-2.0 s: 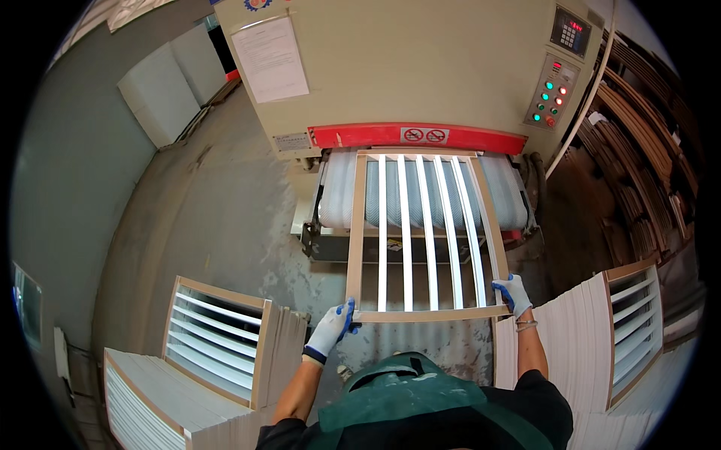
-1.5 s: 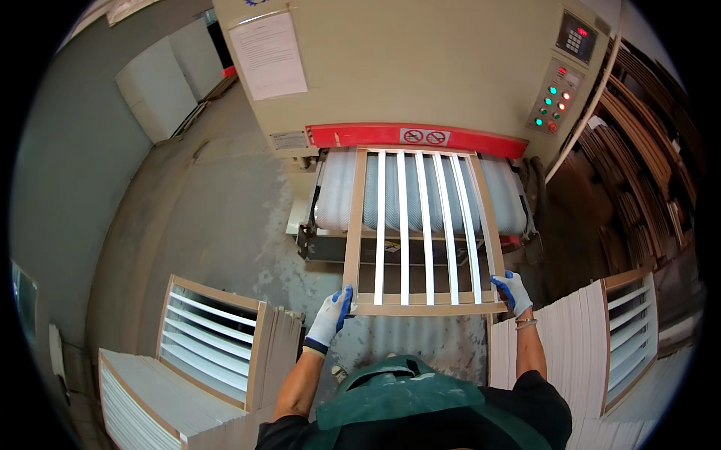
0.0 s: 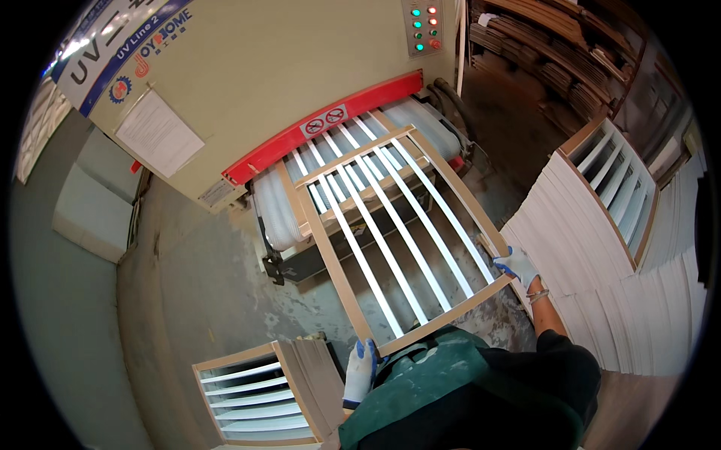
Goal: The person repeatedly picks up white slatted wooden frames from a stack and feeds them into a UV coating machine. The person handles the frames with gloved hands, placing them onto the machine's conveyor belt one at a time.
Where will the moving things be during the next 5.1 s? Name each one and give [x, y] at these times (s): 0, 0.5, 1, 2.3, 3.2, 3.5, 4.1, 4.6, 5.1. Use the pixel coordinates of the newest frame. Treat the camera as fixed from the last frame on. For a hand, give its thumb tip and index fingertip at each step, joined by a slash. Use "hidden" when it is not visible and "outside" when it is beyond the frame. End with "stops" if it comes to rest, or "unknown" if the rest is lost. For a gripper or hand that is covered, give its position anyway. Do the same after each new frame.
white slatted wooden frame: [393, 234] [396, 238] [394, 234] [375, 201] [342, 165] stops
white slatted wooden frame: hidden hidden hidden hidden hidden hidden [240, 410] [228, 386] [298, 315]
white slatted wooden frame: [254, 399] [254, 399] [254, 399] [254, 399] [254, 399] [249, 403] [266, 394] [273, 359] [336, 279]
left hand: [370, 341]/[376, 350] [375, 349]/[377, 352] [376, 346]/[376, 351] [349, 305]/[359, 309] [349, 388]/[357, 385] [347, 420]/[355, 415] [342, 429]/[354, 424] [342, 421]/[344, 420] [335, 376]/[333, 377]
right hand: [494, 260]/[499, 258] [496, 263]/[501, 262] [495, 259]/[500, 258] [469, 220]/[471, 198] [333, 262]/[317, 241] [281, 348]/[267, 332] [306, 334]/[302, 322] [347, 311]/[344, 295] [459, 291]/[460, 281]

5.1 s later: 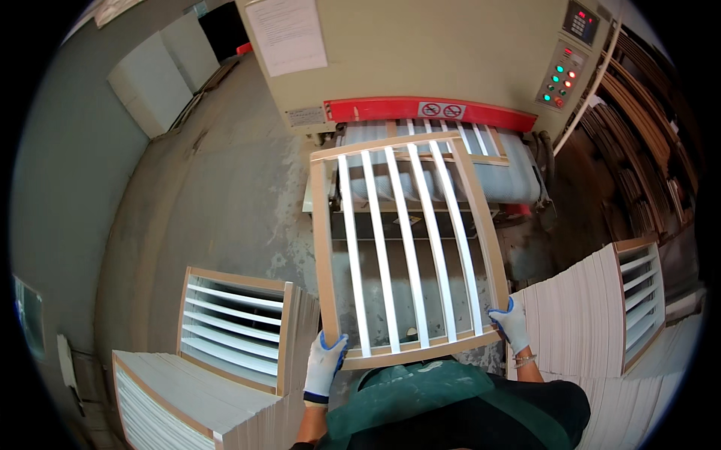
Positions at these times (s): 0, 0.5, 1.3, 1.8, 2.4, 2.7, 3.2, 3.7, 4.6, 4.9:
white slatted wooden frame: [403, 245] [467, 236] [464, 190] [461, 178] [468, 161] stops
white slatted wooden frame: [403, 244] [448, 240] [452, 200] [449, 195] [458, 223] [459, 236] [462, 236] [460, 237] [459, 235] [456, 220]
left hand: [345, 337]/[341, 337] [381, 314]/[373, 318] [376, 272]/[383, 288] [379, 270]/[383, 272] [382, 308]/[381, 315] [384, 322]/[378, 329] [387, 323]/[380, 331] [388, 325]/[384, 334] [391, 322]/[385, 330] [394, 304]/[385, 310]
right hand: [491, 313]/[495, 305] [509, 313]/[513, 310] [516, 262]/[514, 263] [512, 251]/[513, 251] [517, 287]/[522, 287] [517, 303]/[525, 300] [519, 305]/[527, 301] [518, 305]/[528, 302] [518, 300]/[533, 292] [521, 283]/[537, 262]

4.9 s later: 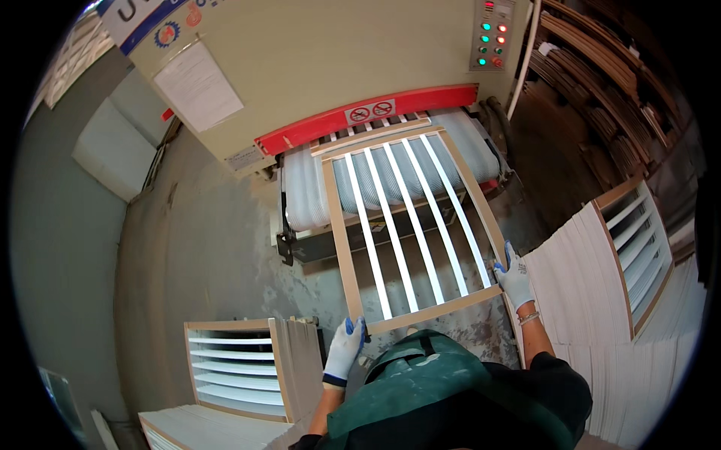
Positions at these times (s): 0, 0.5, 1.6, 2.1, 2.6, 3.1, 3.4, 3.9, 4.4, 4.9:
white slatted wooden frame: [407, 223] [403, 205] [379, 149] [379, 149] [379, 149] [379, 149] [379, 149] [379, 149] [379, 149] hidden
white slatted wooden frame: hidden hidden hidden [191, 383] [192, 363] [231, 325] [322, 308] [391, 240] [362, 214] [341, 201]
white slatted wooden frame: [234, 368] [234, 368] [234, 368] [236, 371] [254, 349] [321, 279] [381, 265] [398, 240] [390, 217] [381, 201]
left hand: [363, 322]/[359, 328] [354, 308]/[360, 311] [326, 402]/[329, 400] [310, 417]/[319, 415] [327, 417]/[335, 417] [307, 386]/[308, 382] [320, 354]/[325, 354] [334, 333]/[340, 340] [331, 306]/[338, 315] [332, 290]/[331, 283]
right hand: [497, 267]/[510, 241] [488, 245]/[498, 222] [279, 321]/[266, 298] [291, 318]/[286, 307] [334, 307]/[332, 292] [441, 307]/[445, 290] [484, 314]/[486, 307] [488, 287]/[493, 282] [482, 260]/[485, 258] [482, 235]/[481, 235]

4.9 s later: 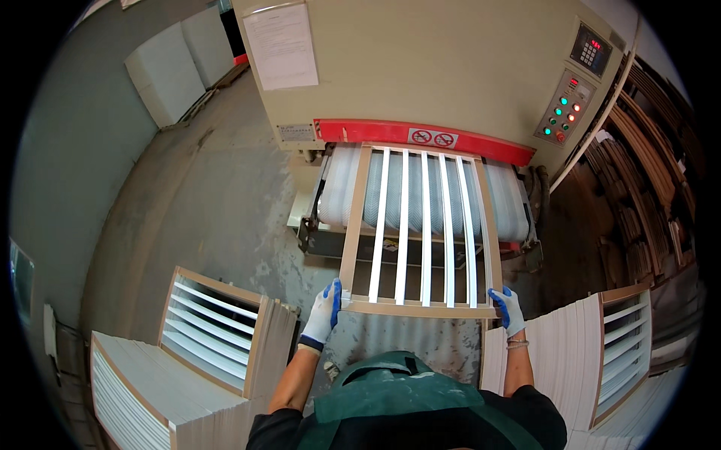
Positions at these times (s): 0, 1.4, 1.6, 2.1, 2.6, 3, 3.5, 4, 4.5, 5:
white slatted wooden frame: [421, 225] [462, 205] [462, 205] [462, 205] [462, 205] [462, 205] [462, 205] hidden hidden hidden
white slatted wooden frame: [421, 227] [431, 275] [431, 277] [429, 279] [431, 276] [430, 272] [430, 251] [431, 231] [452, 210] [428, 184]
left hand: [339, 292]/[340, 284] [344, 342]/[343, 346] [345, 347]/[342, 349] [347, 352]/[343, 354] [349, 351]/[347, 353] [349, 342]/[345, 346] [352, 323]/[352, 318] [333, 331]/[339, 330] [298, 356]/[306, 356] [276, 394]/[280, 395]
right hand: [493, 291]/[492, 290] [490, 346]/[495, 347] [491, 348]/[495, 349] [490, 351]/[495, 351] [491, 348]/[496, 351] [490, 343]/[498, 342] [495, 325]/[511, 305] [500, 297]/[512, 274] [510, 266]/[520, 247] [267, 301]/[264, 278]

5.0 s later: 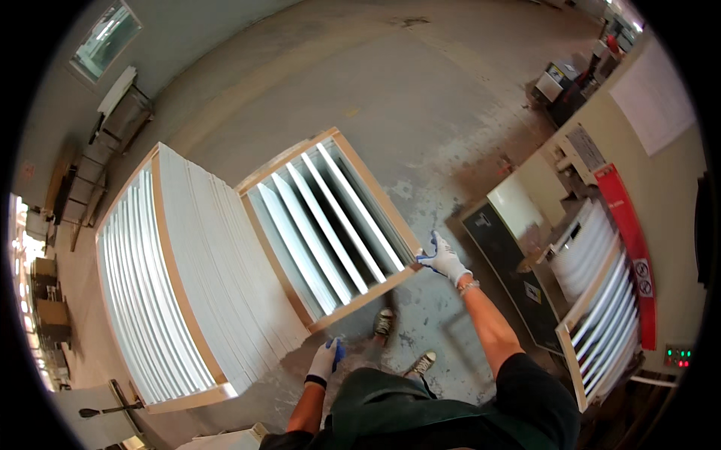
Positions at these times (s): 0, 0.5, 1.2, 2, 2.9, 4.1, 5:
white slatted wooden frame: hidden [334, 229] [475, 300] [569, 403] [597, 368] [623, 345] [623, 345]
white slatted wooden frame: [327, 225] [336, 228] [461, 281] [563, 390] [598, 377] [582, 387] [567, 398]
left hand: [339, 344]/[339, 343] [315, 330]/[320, 338] [360, 361]/[358, 362] [477, 387]/[471, 382] [514, 371]/[490, 376] [474, 383]/[484, 374] [473, 409]/[467, 400]
right hand: [422, 260]/[436, 233] [418, 264]/[429, 249] [523, 363]/[533, 352] outside/[508, 449] [548, 422]/[548, 424] [529, 439]/[529, 439] outside

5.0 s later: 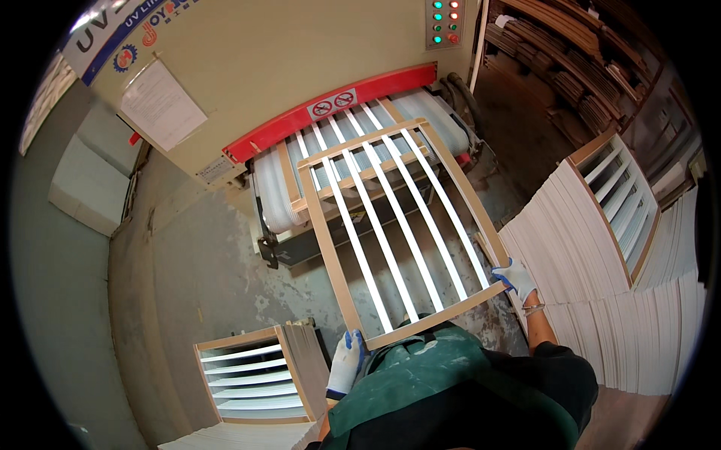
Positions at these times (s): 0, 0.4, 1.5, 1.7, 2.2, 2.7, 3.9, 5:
white slatted wooden frame: [394, 228] [395, 229] [391, 214] [387, 209] [374, 191] [365, 179] [348, 145] [348, 145]
pair of white slatted wooden frames: [250, 378] [250, 378] [250, 378] [250, 378] [250, 378] [250, 378] [248, 381] [347, 259]
left hand: [361, 339]/[359, 337] [360, 340]/[359, 341] [355, 318]/[360, 325] [356, 317]/[353, 309] [342, 285]/[349, 295] [335, 329]/[345, 327] [314, 415]/[325, 412] [323, 362]/[324, 361]
right hand: [494, 270]/[499, 268] [494, 272]/[498, 270] [487, 251]/[493, 244] [485, 242]/[496, 226] [477, 219]/[481, 216] [478, 190]/[475, 190] [295, 325]/[289, 312] [478, 295]/[478, 282]

